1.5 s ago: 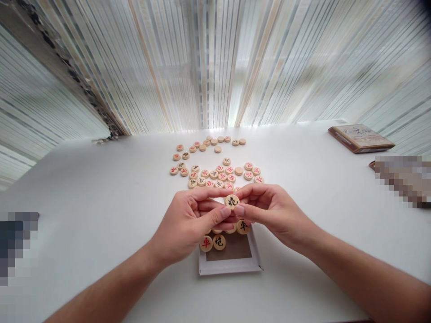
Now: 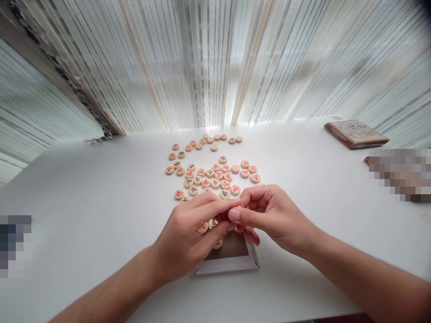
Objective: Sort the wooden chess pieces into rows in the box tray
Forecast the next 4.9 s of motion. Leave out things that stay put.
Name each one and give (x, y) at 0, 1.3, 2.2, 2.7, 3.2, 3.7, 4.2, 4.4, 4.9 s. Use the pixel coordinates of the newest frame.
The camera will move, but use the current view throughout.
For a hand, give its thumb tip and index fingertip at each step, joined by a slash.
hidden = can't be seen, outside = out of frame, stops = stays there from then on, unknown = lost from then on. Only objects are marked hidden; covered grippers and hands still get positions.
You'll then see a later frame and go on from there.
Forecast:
round wooden chess piece with black cannon character: hidden (227, 202) (227, 198) (228, 203) (232, 209) (234, 213) stops
left hand: (231, 219)/(250, 204) (224, 209)/(232, 197) (228, 206)/(230, 191) (229, 207)/(232, 197) (233, 217)/(241, 201) (236, 222)/(244, 205) (234, 222)/(241, 205) (236, 225)/(246, 208) (236, 223)/(240, 202)
right hand: (226, 224)/(240, 222) (230, 215)/(229, 203) (230, 213)/(224, 187) (229, 209)/(226, 212) (226, 229)/(229, 217) (232, 211)/(238, 223) (230, 236)/(239, 218) (229, 227)/(238, 221) (230, 224)/(237, 222)

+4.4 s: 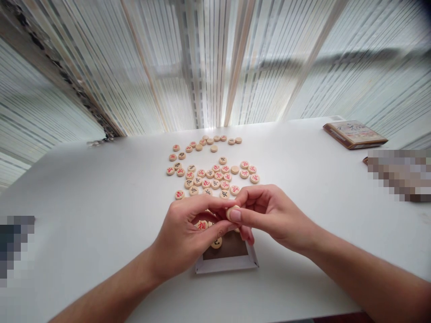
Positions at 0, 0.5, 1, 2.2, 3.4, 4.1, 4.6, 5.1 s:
round wooden chess piece with black cannon character: (233, 214) (232, 212) (227, 203) (225, 204) (216, 242) stops
left hand: (234, 225)/(244, 207) (235, 222)/(238, 202) (229, 208)/(232, 198) (235, 206)/(220, 202) (208, 192)/(213, 199) (196, 180)/(199, 186) (178, 168)/(184, 178) (175, 167)/(182, 175)
right hand: (227, 226)/(236, 221) (228, 223)/(235, 221) (228, 216)/(227, 209) (227, 214)/(225, 206) (220, 246)/(219, 250) (226, 231)/(226, 236) (240, 186)/(242, 195) (240, 186)/(241, 195)

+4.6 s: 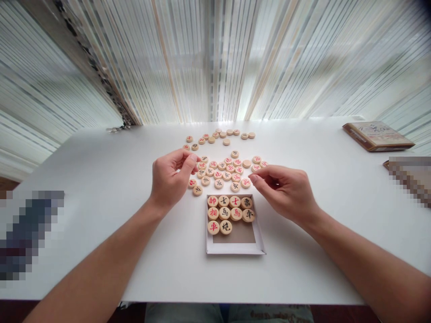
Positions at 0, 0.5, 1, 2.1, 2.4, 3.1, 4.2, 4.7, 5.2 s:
round wooden chess piece with red cannon character: (218, 175) (218, 175) (218, 175) (217, 175) (216, 174) (229, 178) (234, 181) stops
left hand: (195, 156)/(199, 166) (192, 155)/(197, 163) (187, 155)/(190, 156) (193, 159)/(197, 161) (194, 160)/(198, 161) (230, 182)/(232, 181) (242, 191)/(239, 181) (241, 185)/(242, 175) (233, 184)/(238, 170)
right hand: (253, 178)/(254, 186) (253, 178)/(253, 187) (253, 176)/(252, 186) (215, 175)/(221, 180) (214, 178)/(220, 178) (226, 189)/(232, 183) (230, 196)/(233, 180) (233, 186)/(233, 184) (234, 179)/(229, 179)

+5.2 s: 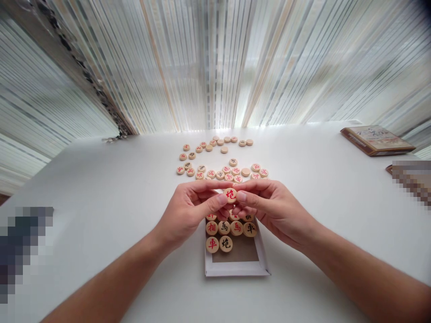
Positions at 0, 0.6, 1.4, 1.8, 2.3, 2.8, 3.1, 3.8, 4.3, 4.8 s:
round wooden chess piece with red cannon character: (230, 195) (232, 196) (236, 203) (234, 198) (239, 202) (238, 204) (234, 199) (233, 196) (233, 195) (235, 201)
left hand: (233, 199)/(237, 182) (241, 210)/(232, 192) (237, 211)/(248, 200) (240, 210)/(239, 192) (237, 212)/(247, 198) (237, 215)/(243, 199) (233, 210)/(237, 197) (236, 205)/(238, 186) (234, 205)/(232, 192) (234, 210)/(239, 192)
right hand: (233, 194)/(227, 193) (231, 208)/(231, 193) (232, 213)/(239, 203) (234, 199)/(232, 198) (232, 221)/(242, 203) (233, 218)/(237, 202) (237, 204)/(236, 198) (235, 199)/(227, 183) (233, 198)/(230, 210) (229, 213)/(233, 215)

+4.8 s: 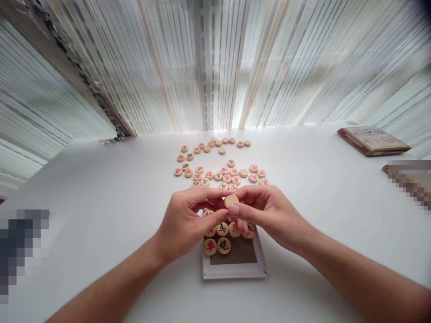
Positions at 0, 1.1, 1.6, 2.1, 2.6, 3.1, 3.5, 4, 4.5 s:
round wooden chess piece with red cannon character: (232, 202) (233, 208) (233, 203) (229, 198) (228, 199) (230, 201) (241, 236) (239, 254) (237, 247)
left hand: (232, 211)/(236, 193) (236, 216)/(241, 200) (235, 212)/(237, 198) (228, 203)/(231, 198) (228, 197)/(228, 193) (232, 202)/(229, 193) (219, 191)/(223, 191) (221, 194)/(226, 195) (220, 194)/(226, 194)
right hand: (226, 214)/(230, 216) (225, 215)/(236, 219) (226, 212)/(229, 212) (225, 214)/(225, 197) (232, 210)/(228, 201) (232, 206)/(228, 202) (246, 241)/(240, 245) (241, 259)/(241, 267) (242, 249)/(244, 266)

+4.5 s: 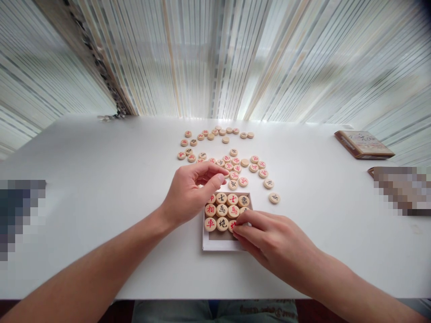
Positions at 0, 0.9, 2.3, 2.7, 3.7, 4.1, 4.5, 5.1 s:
round wooden chess piece with red character: hidden hidden (224, 175) (227, 178) (229, 175) (228, 177) (230, 174) (233, 179)
left hand: (225, 177)/(230, 177) (185, 145)/(189, 147) (229, 182)/(226, 174) (233, 187)/(226, 168) (234, 181)/(237, 176) (235, 175)/(232, 174) (238, 181)/(233, 168) (241, 191)/(242, 178)
right hand: (239, 227)/(239, 242) (236, 161)/(235, 168) (228, 179)/(226, 180) (228, 182)/(225, 173) (230, 179)/(233, 179) (232, 175)/(228, 174) (229, 178)/(226, 169) (231, 181)/(232, 179)

